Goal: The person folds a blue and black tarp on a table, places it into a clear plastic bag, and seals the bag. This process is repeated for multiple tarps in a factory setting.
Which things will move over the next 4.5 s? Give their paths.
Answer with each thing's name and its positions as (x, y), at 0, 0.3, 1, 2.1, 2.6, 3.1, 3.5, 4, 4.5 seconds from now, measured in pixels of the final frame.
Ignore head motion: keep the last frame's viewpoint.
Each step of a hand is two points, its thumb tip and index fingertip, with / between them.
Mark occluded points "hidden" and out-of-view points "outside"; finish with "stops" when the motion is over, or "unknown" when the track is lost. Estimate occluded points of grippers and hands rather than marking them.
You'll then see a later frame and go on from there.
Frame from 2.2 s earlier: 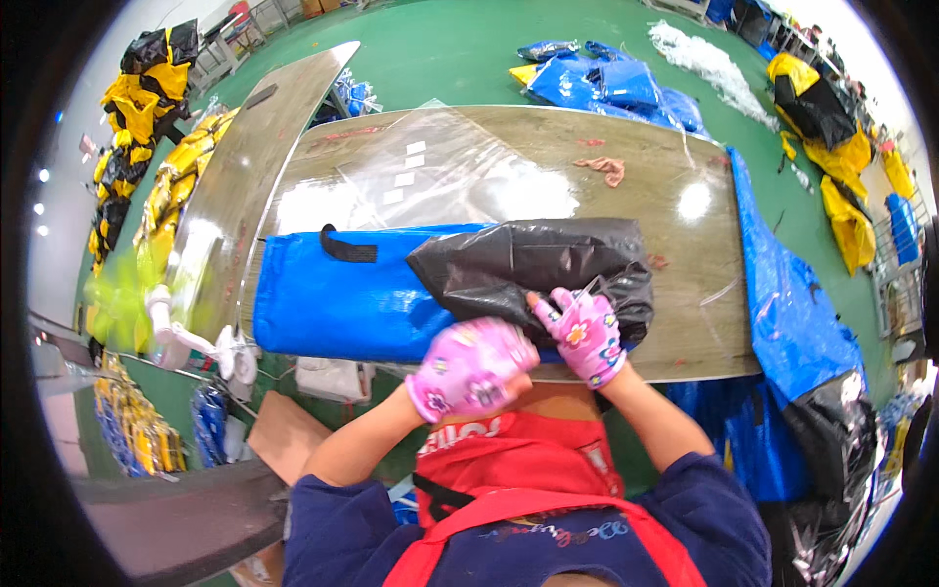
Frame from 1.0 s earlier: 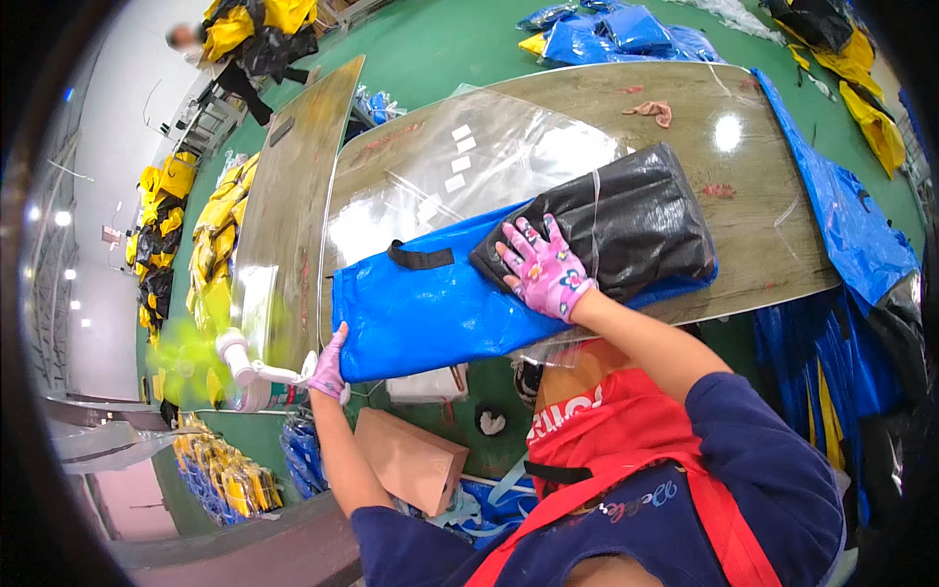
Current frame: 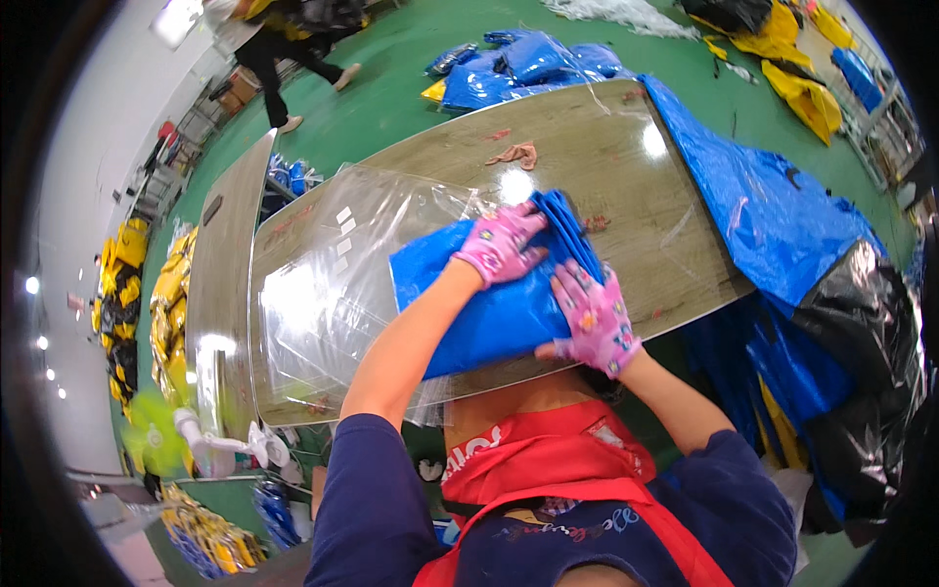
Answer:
blue and black tarp: (491, 293) (564, 367) (583, 360) (628, 352) (600, 368) (506, 415) (496, 418) (496, 406) (495, 407)
clear plastic bag: (374, 264) (374, 264) (396, 266) (419, 276) (420, 269) (429, 257) (431, 257) (442, 256) (444, 258)
left hand: (546, 252)/(549, 222) (550, 287)/(559, 269) (493, 215)/(495, 218) (482, 321)/(481, 293) (476, 316)/(478, 292) (470, 347)/(474, 315) (466, 380)/(460, 341) (455, 388)/(443, 348) (453, 389)/(443, 351)
right hand: (548, 347)/(560, 284) (654, 342)/(648, 332) (639, 394)/(636, 386) (684, 384)/(676, 361) (664, 381)/(659, 363) (585, 410)/(585, 393) (517, 283)/(525, 283) (526, 304)/(534, 295) (550, 298)/(553, 297)

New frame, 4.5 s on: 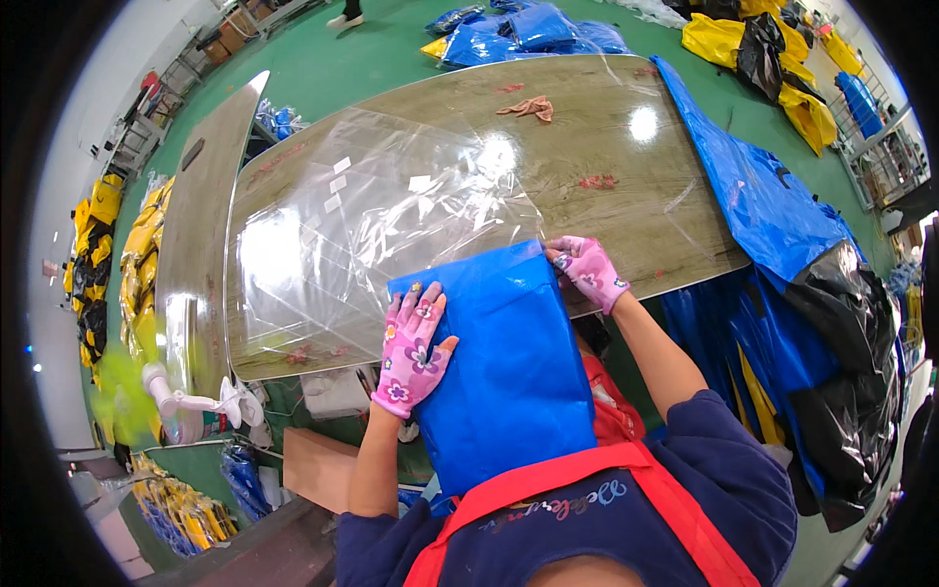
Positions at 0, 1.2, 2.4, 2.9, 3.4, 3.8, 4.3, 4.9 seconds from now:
blue and black tarp: (496, 360) (501, 377) (491, 261) (522, 250) (516, 206) (554, 134) (615, 175) (598, 214)
clear plastic bag: (440, 205) (479, 285) (458, 241) (484, 233) (501, 200) (540, 128) (615, 175) (599, 210)
left hand: (451, 340)/(443, 298) (451, 408)/(454, 386) (521, 375)/(475, 352) (542, 386)/(531, 379) (653, 334)/(650, 246) (618, 344)/(614, 309) (547, 240)/(472, 132) (385, 239)/(332, 163)
right hand: (552, 252)/(553, 251) (559, 369)/(546, 324) (605, 321)/(620, 269) (579, 286)/(605, 235) (615, 264)/(643, 215) (682, 169)/(680, 138) (749, 162)/(721, 132) (719, 97)/(705, 62)

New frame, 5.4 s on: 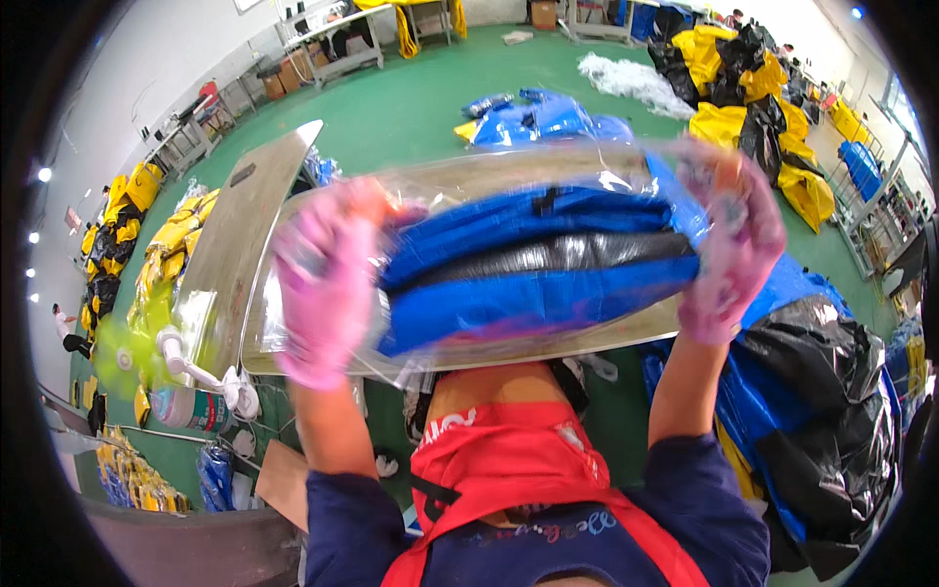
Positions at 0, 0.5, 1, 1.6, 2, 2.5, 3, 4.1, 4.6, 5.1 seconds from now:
blue and black tarp: (536, 267) (502, 366) (509, 371) (511, 371) (497, 347) (490, 332) (478, 316) (511, 345) (513, 69) hidden
clear plastic bag: (536, 257) (502, 359) (508, 361) (507, 360) (494, 336) (486, 319) (478, 311) (510, 346) (517, 69) hidden
blue and black tarp: (792, 308) (792, 308) (792, 308) (792, 308) (792, 308) (792, 308) (792, 308) (792, 308) (792, 308) (696, 192)
left hand: (368, 206)/(366, 213) (403, 245)/(407, 247) (485, 304)/(477, 282) (436, 259)/(446, 266) (406, 246)/(421, 255) (360, 251)/(378, 249) (334, 275)/(351, 262) (498, 322)/(486, 262) (338, 218)/(336, 190) (441, 236)/(474, 255)
right hand: (726, 182)/(718, 150) (541, 242)/(541, 242) (490, 325)/(506, 289) (446, 261)/(452, 261) (480, 181)/(485, 177) (532, 189)/(523, 198) (578, 205)/(567, 202) (530, 293)/(543, 256) (605, 177)/(638, 158) (661, 293)/(648, 239)

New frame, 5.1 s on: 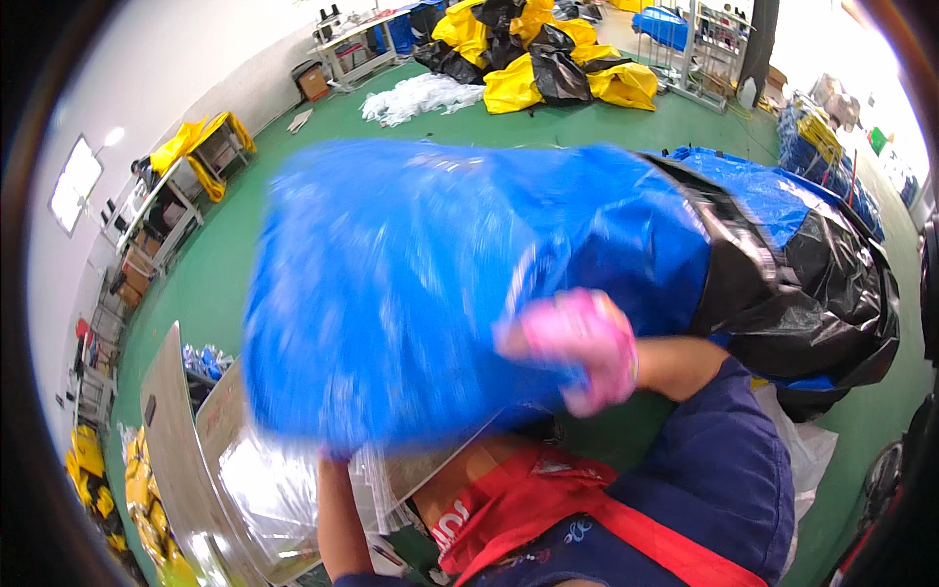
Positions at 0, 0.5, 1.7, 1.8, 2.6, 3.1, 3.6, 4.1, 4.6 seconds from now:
blue and black tarp: (484, 279) (355, 423) (395, 376) (395, 382) (367, 385) (387, 366) (409, 399) (414, 408) (394, 410)
left hand: (327, 383)/(367, 376) (196, 523)/(195, 508) (395, 390)/(378, 361) (397, 388)/(381, 358) (221, 435)/(215, 439) (258, 460)/(238, 452) (309, 421)/(291, 400) (431, 434)/(420, 413) (246, 488)/(237, 503)
right hand: (536, 344)/(483, 320) (481, 531)/(445, 516) (363, 207)/(354, 177) (359, 209)/(351, 189) (434, 205)/(411, 197) (469, 158)/(462, 146) (519, 395)/(506, 397) (522, 426)/(477, 425) (511, 437)/(479, 414)

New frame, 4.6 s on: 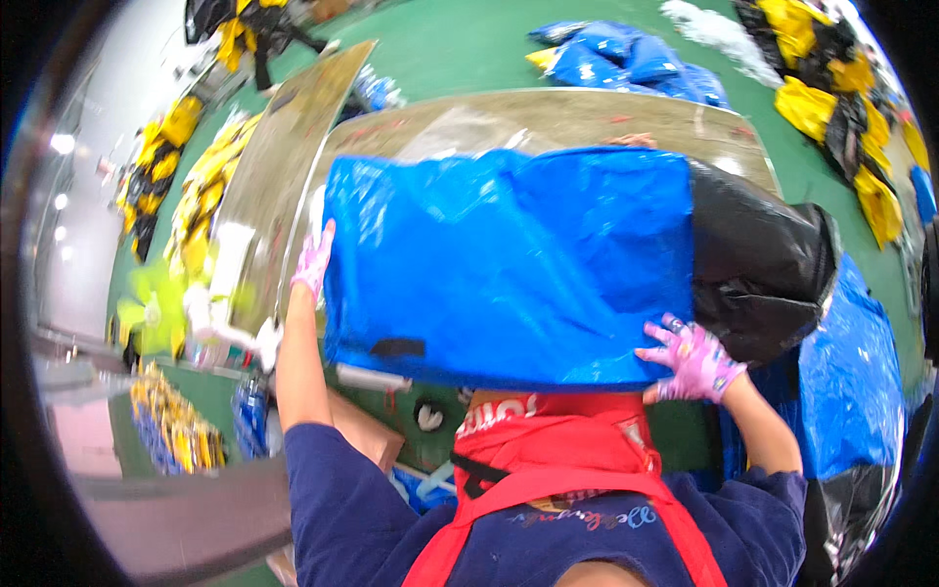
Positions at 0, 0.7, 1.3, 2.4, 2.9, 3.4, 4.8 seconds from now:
blue and black tarp: (558, 264) (587, 281) (620, 262) (590, 281) (625, 273) (633, 265) (624, 262)
left hand: (336, 227)/(309, 234) (540, 282)/(556, 249) (666, 323)/(689, 311) (327, 273)/(316, 286) (575, 268)/(575, 223) (570, 268)/(568, 223) (697, 273)/(680, 217)
right hand: (652, 385)/(645, 341) (700, 326)/(701, 271) (707, 234)/(715, 231) (698, 237)/(714, 245) (798, 242)/(824, 224) (796, 282)/(804, 269) (766, 247)/(758, 228)

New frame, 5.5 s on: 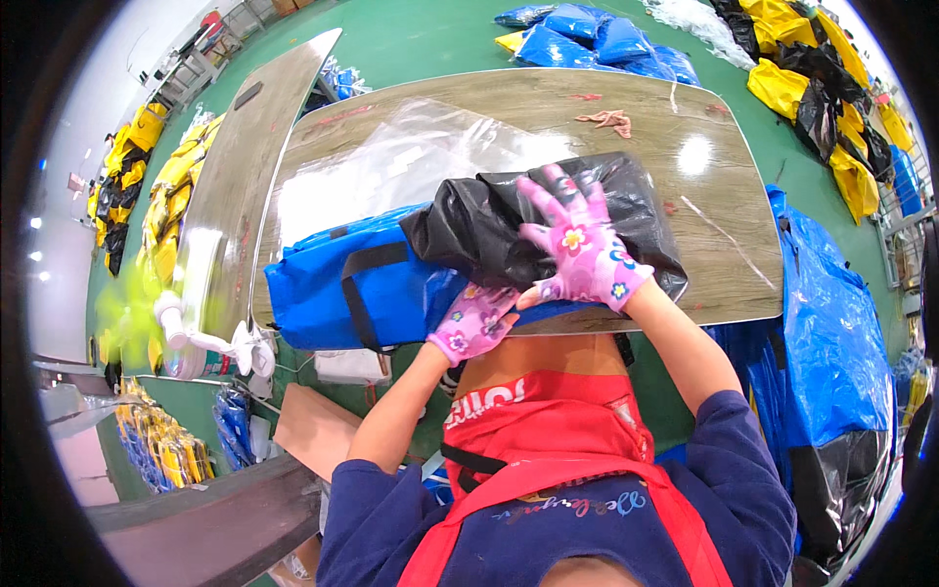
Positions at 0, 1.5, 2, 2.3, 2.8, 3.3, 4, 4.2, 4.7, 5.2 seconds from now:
blue and black tarp: (462, 257) (584, 214) (631, 313) (611, 313) (588, 323) (586, 319) (574, 320) (584, 320) (621, 337) (640, 333)
clear plastic bag: (418, 161) (418, 161) (418, 161) (418, 161) (418, 161) (418, 161) (418, 161) (418, 161) (418, 161) (459, 219)
left hand: (514, 316)/(515, 295) (632, 223)/(632, 195) (623, 222)/(626, 223) (518, 374)/(515, 338) (538, 399)/(520, 371) (518, 403)/(499, 369) (521, 401)/(501, 374) (554, 374)/(530, 318) (600, 163)/(599, 146) (517, 215)/(522, 198)
right hand: (524, 304)/(525, 215) (582, 282)/(601, 243) (699, 330)/(704, 322) (672, 348)/(668, 340) (639, 379)/(663, 341) (668, 330)/(654, 341) (631, 363)/(653, 352) (635, 354)/(650, 345) (666, 374)/(658, 357) (687, 377)/(682, 357)

